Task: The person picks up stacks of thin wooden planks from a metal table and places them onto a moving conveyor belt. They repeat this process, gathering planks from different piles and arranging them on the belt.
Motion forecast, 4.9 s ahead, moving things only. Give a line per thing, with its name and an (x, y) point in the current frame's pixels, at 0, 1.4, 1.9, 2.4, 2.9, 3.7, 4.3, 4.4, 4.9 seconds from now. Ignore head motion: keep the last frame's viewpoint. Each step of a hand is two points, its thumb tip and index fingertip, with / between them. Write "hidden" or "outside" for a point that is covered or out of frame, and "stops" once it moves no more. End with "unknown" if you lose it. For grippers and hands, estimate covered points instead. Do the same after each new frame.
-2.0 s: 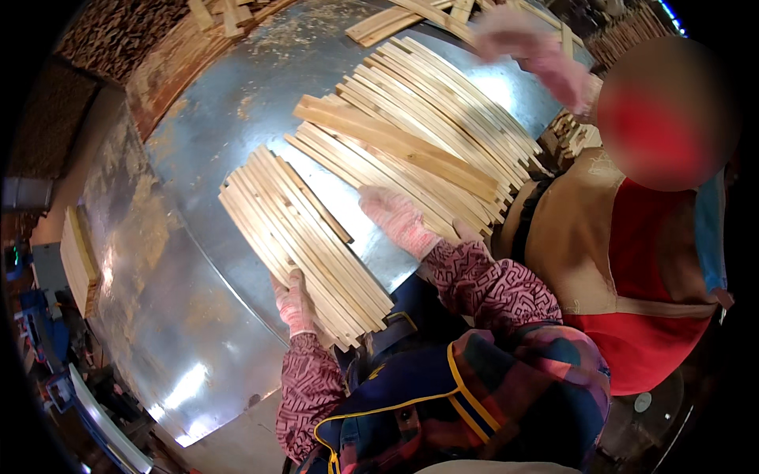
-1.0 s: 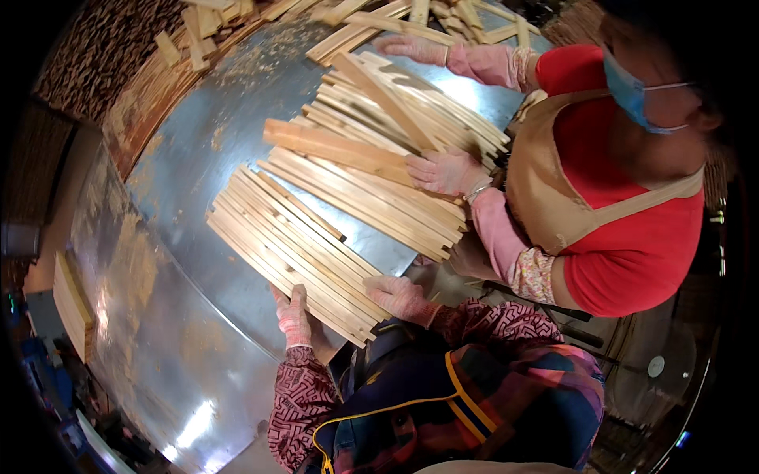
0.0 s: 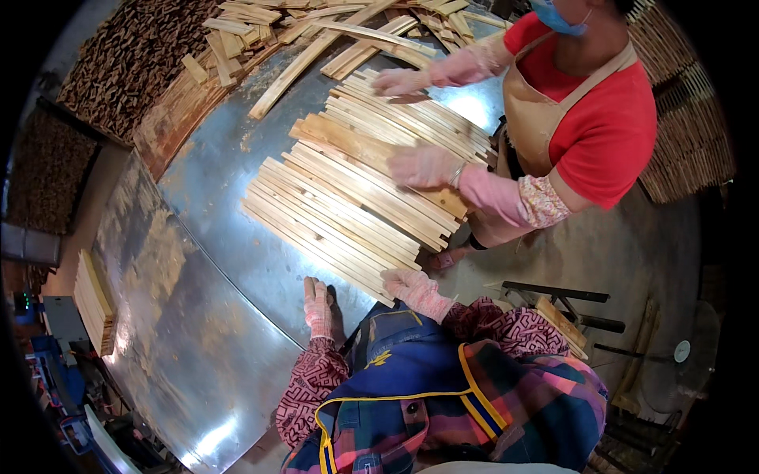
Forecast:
tan wooden plank: (368, 152) (368, 152) (368, 152) (368, 152) (368, 152) (368, 152) (360, 173) (366, 191) (371, 208)
left hand: (322, 284)/(311, 276) (328, 294)/(316, 285) (328, 295)/(315, 287) (325, 278)/(319, 275) (314, 269)/(301, 278) (352, 268)/(317, 272) (402, 235)/(368, 225) (402, 227)/(379, 226) (358, 239)/(387, 220)
right hand: (389, 286)/(385, 275) (377, 287)/(373, 276) (377, 297)/(371, 283) (417, 264)/(410, 255) (451, 267)/(438, 262) (440, 213)/(434, 200) (387, 200)/(383, 166) (380, 215)/(380, 181) (404, 212)/(398, 211)

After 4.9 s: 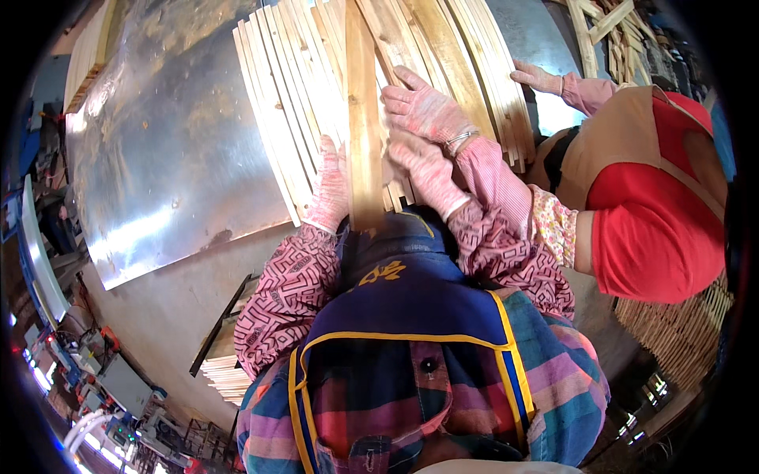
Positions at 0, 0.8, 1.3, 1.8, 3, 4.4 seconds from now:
tan wooden plank: (364, 113) (361, 96) (356, 96) (304, 98) hidden hidden
pale knotted wooden plank: (394, 65) (397, 59) (349, 89) hidden hidden hidden
few pale wooden planks: hidden hidden hidden (395, 80) outside (374, 100)
left hand: (320, 137)/(372, 137) (367, 163)/(369, 147) (335, 174)/(366, 163) (333, 172)/(291, 157) (334, 137)/(292, 121) (279, 41)/(251, 26)
right hand: (394, 145)/(393, 136) (410, 137)/(439, 100) (375, 140)/(371, 119) (375, 20)/(377, 11) (394, 10)/outside (441, 188)/(453, 175)

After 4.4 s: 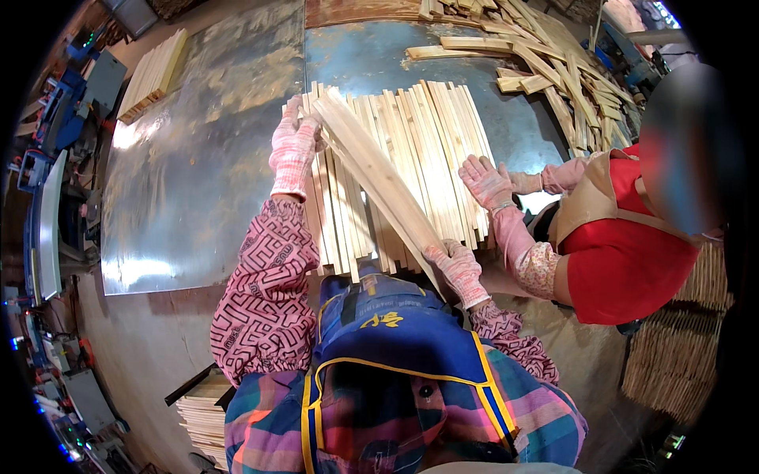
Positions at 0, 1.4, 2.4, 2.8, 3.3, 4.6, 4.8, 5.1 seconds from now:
large batch of thin pale planks: (394, 172) (394, 172) (382, 166) (377, 159) (365, 160) (354, 171) stops
few pale wooden planks: (377, 178) (375, 157) (320, 185) hidden hidden hidden hidden hidden
small bundle of wooden planks: hidden hidden hidden hidden (269, 151) (382, 109) (450, 146) (483, 160)
left hand: (316, 116)/(298, 103) (360, 179)/(340, 162) (334, 203)/(296, 197) (342, 194)/(312, 165) (269, 180)/(247, 174) (431, 153)/(399, 142) (476, 156)/(450, 158) (489, 218)/(474, 208)
right hand: (425, 250)/(439, 246) (395, 229)/(396, 239) (476, 139)/(488, 157) (483, 149)/(499, 166) (434, 147)/(444, 156) (494, 219)/(485, 214) (492, 200)/(471, 183) (503, 181)/(489, 192)

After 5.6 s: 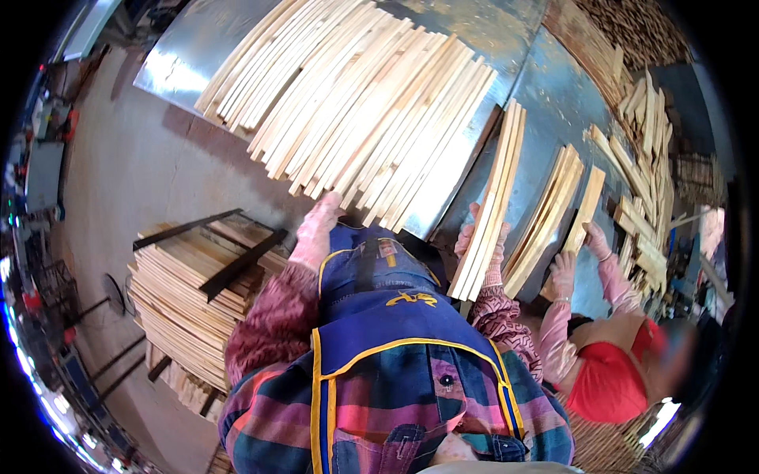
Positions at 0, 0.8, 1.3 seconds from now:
small bundle of wooden planks: (495, 199) (464, 163) (458, 156)
single pale wooden plank: (377, 118) (377, 77) (369, 122)
left hand: (335, 199)/(335, 198) (343, 147)/(391, 142) (359, 179)/(358, 179)
right hand: (512, 223)/(474, 206) (477, 184)/(441, 184) (474, 177)/(431, 175)

